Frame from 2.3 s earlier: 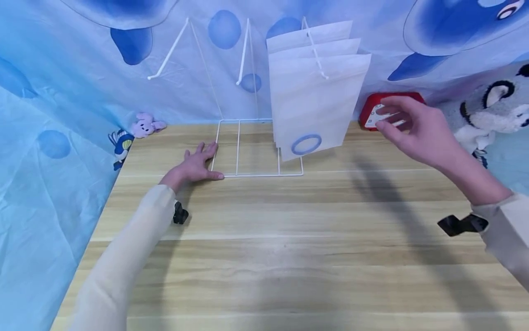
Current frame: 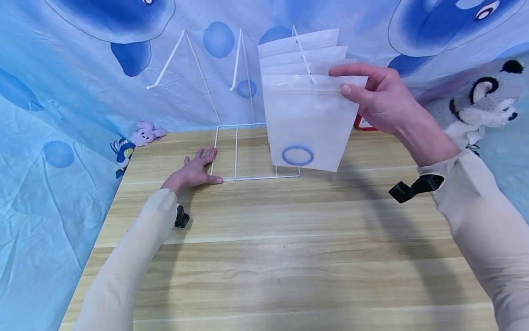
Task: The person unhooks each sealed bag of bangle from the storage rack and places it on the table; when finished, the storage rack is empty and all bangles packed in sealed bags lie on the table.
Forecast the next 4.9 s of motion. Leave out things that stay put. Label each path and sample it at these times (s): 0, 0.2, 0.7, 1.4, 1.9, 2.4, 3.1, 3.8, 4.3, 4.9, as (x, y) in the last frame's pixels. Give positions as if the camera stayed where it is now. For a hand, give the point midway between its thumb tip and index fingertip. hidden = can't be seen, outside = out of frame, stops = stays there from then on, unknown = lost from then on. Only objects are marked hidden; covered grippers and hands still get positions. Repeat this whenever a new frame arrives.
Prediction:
white sealed bag with blue bangle: (311, 122) (312, 124) (334, 138) (412, 177) (433, 186) (451, 192) (439, 203) (435, 203) stops
right hand: (331, 78) (335, 77) (360, 92) (446, 144) unknown

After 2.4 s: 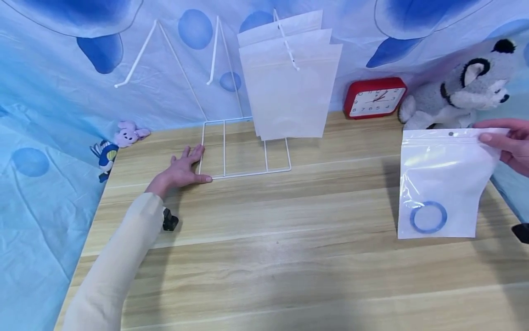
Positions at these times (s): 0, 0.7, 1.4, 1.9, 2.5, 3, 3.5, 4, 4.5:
white sealed bag with blue bangle: (444, 183) (432, 193) (427, 193) (424, 193) (423, 193) stops
right hand: (475, 128) (441, 142) (431, 147) (432, 147) (430, 148) (420, 136) (361, 89) (331, 53) (325, 50)

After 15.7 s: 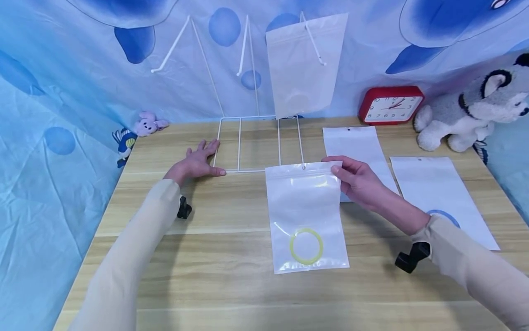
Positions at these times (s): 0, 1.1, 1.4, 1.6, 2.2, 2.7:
right hand: (323, 164) (316, 172) (317, 173) (317, 174) (317, 169) unknown

